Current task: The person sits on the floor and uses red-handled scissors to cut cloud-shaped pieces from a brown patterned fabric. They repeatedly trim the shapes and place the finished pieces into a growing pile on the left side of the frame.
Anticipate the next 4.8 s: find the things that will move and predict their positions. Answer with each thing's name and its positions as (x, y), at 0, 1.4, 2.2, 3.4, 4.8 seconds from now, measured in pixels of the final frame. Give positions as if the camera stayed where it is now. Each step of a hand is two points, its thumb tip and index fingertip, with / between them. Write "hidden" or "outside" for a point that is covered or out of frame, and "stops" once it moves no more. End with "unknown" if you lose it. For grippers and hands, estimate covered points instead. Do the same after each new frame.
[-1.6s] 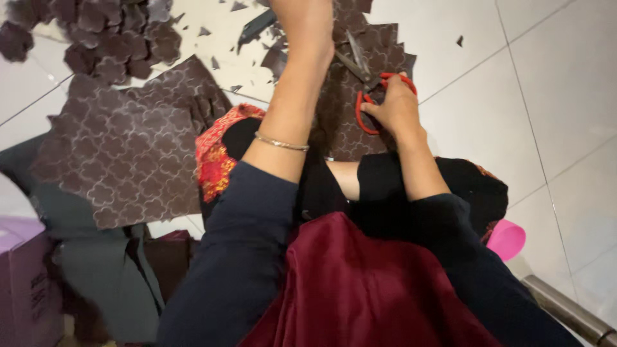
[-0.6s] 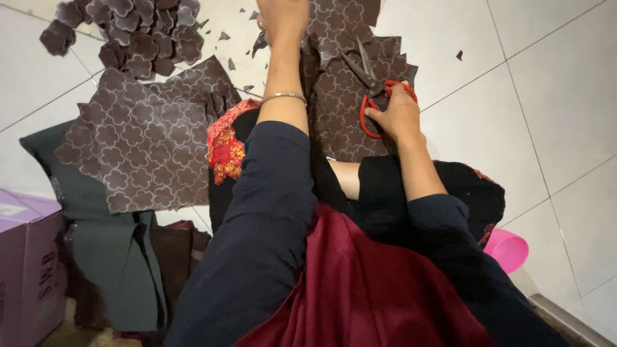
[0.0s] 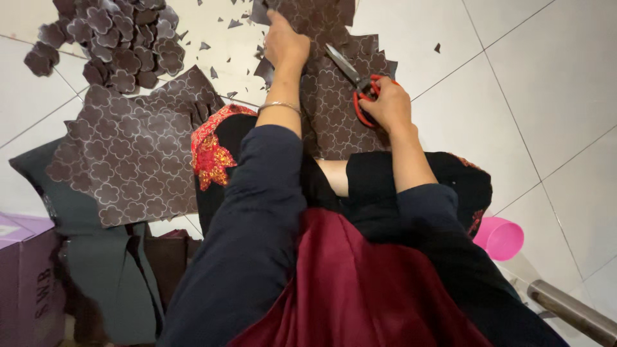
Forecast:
red-handled scissors: (363, 87) (479, 60) (485, 56) (386, 64) (377, 75)
brown patterned fabric sheet with jagged edges: (316, 19) (394, 50) (392, 67) (307, 0) (326, 14)
left hand: (299, 32)/outside (384, 46)/(391, 40) (376, 31)/(401, 16) outside (353, 2)/(369, 50)
right hand: (358, 100)/(376, 85) (440, 53)/(459, 55) (438, 59)/(457, 57) (364, 80)/(364, 78) (365, 81)/(359, 91)

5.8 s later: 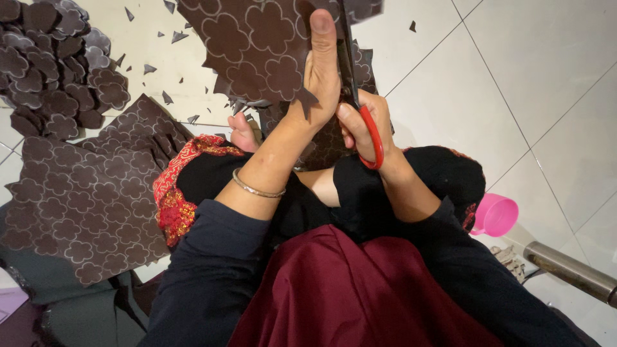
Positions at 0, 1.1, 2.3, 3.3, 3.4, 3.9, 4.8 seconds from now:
red-handled scissors: (353, 97) (354, 98) (354, 94) (354, 93) (358, 91) (428, 59) (412, 66)
brown patterned fabric sheet with jagged edges: (280, 37) (286, 43) (291, 43) (272, 33) (262, 20) (312, 16) (283, 8)
left hand: (314, 29)/(343, 67) (321, 34)/(348, 78) (327, 34)/(356, 74) (320, 35)/outside (312, 32)/outside (341, 23)/(330, 57) (314, 3)/(309, 27)
right hand: (341, 104)/(339, 118) (349, 110)/(348, 130) (352, 107)/(345, 128) (364, 111)/(334, 113) (366, 107)/(340, 111) (410, 71)/(387, 64) (399, 84)/(384, 85)

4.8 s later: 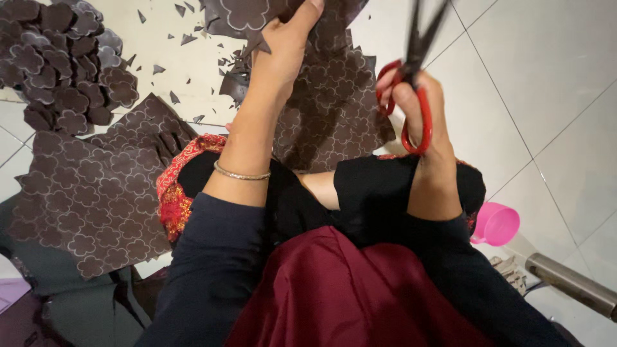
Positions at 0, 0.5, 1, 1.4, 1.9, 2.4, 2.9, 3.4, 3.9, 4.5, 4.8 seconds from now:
red-handled scissors: (411, 69) (368, 96) (369, 95) (370, 94) (372, 96) (370, 94) (372, 93) (370, 90) stops
brown patterned fabric sheet with jagged edges: (284, 10) (314, 19) (327, 22) (317, 15) (320, 16) (318, 17) (318, 17) (324, 19) (324, 18) (328, 20) (329, 22)
left hand: (316, 5)/(310, 29) (310, 4)/(321, 10) (330, 23)/(329, 42) (336, 28)/(341, 33) (341, 32)/(341, 40) (340, 30)/(340, 38) (340, 29)/(343, 37) (346, 32)/(333, 47) (347, 28)/(347, 32) (347, 32)/(346, 40) (352, 35)/(351, 37)
right hand: (397, 87)/(383, 88) (370, 105)/(361, 122) (372, 105)/(359, 122) (374, 106)/(360, 123) (379, 107)/(366, 127) (378, 104)/(364, 125) (375, 102)/(369, 127) (378, 99)/(363, 123) stops

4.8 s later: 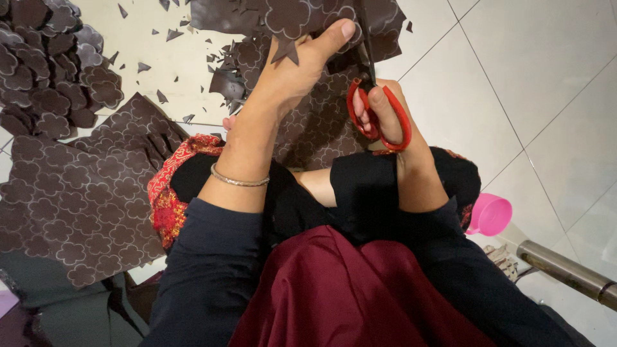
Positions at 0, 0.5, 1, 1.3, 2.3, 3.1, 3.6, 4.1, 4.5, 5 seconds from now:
red-handled scissors: (368, 81) (366, 80) (364, 82) (366, 81) (384, 84) (393, 102) (389, 102) (384, 102) (380, 106) (380, 106)
brown patterned fabric sheet with jagged edges: (325, 13) (324, 12) (322, 10) (322, 14) (293, 4) (352, 20) (364, 26) (371, 27) (365, 35) (360, 37)
left hand: (349, 26)/(347, 29) (347, 27)/(342, 37) (343, 26)/(343, 25) (342, 27)/(345, 20) outside (324, 22)/(315, 15) (323, 32)/(317, 31) (320, 27)/(320, 30) (322, 51)/(313, 41) (323, 52)/(322, 35)
right hand: (377, 89)/(362, 117) (379, 91)/(359, 115) (385, 91)/(356, 117) (383, 92)/(360, 119) (376, 108)/(371, 106) (391, 118)/(381, 126) (383, 125)/(380, 125) (383, 126)/(390, 126) (376, 128)/(381, 128) (381, 127)/(384, 130)

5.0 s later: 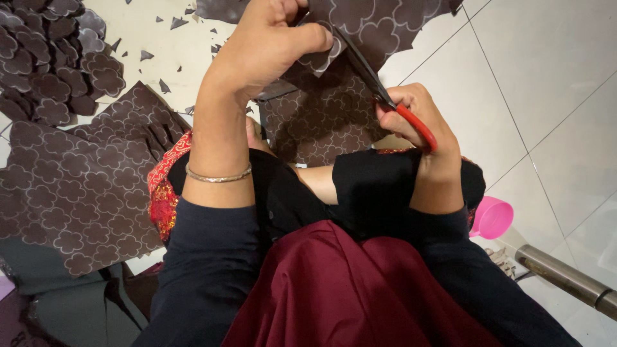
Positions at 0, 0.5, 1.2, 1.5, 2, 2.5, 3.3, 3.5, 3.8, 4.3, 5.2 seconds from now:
red-handled scissors: (387, 100) (387, 100) (384, 99) (384, 98) (382, 87) (410, 60) (486, 50) (497, 53) (498, 55) (495, 44) (486, 34)
brown patterned fabric sheet with jagged edges: (368, 24) (368, 27) (363, 29) (358, 28) (342, 17) (313, 18) (401, 60) (418, 43) (411, 50) (405, 44) (397, 18)
left hand: (328, 40)/(328, 22) (331, 51)/(332, 19) (332, 53)/(334, 3) (328, 54)/outside (334, 22)/outside (306, 7)/outside (346, 39)/(353, 7) (355, 29)/(362, 13) (387, 48)/(362, 15) (383, 33)/(369, 14) (365, 23)/outside
right hand: (387, 122)/(390, 125) (390, 124)/(391, 127) (386, 122)/(390, 125) (385, 120)/(390, 127) (391, 103)/(380, 118) (406, 69)/(393, 88) (432, 59)/(454, 50) (441, 52)/(466, 48) (439, 62)/(462, 49) (441, 52)/(459, 46) (449, 40)/(463, 26)

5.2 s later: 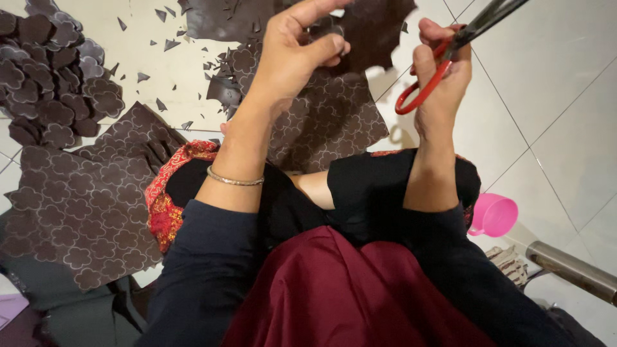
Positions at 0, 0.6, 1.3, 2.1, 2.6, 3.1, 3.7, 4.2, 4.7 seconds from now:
red-handled scissors: (455, 42) (376, 93) (374, 96) (359, 97) (362, 97) (363, 98) (362, 99) (354, 98) (353, 98)
brown patterned fabric sheet with jagged edges: (368, 34) (358, 16) (340, 27) (354, 32) (352, 37) (352, 36) (347, 37) (339, 36) (332, 38)
left hand: (339, 40)/(348, 3) (314, 23)/outside (313, 23)/(308, 5) (312, 26)/(306, 11) (312, 33)/(307, 11) (314, 33)/(305, 18) (313, 41)/(307, 12) (313, 40)/(301, 22) (309, 38)/(296, 25)
right hand: (421, 49)/(433, 35) (370, 118)/(365, 115) (371, 118)/(368, 121) (369, 112)/(356, 128) (368, 117)/(364, 124) (368, 120)/(370, 126) (362, 123)/(372, 125) (358, 119)/(356, 124) (351, 116)/(361, 124)

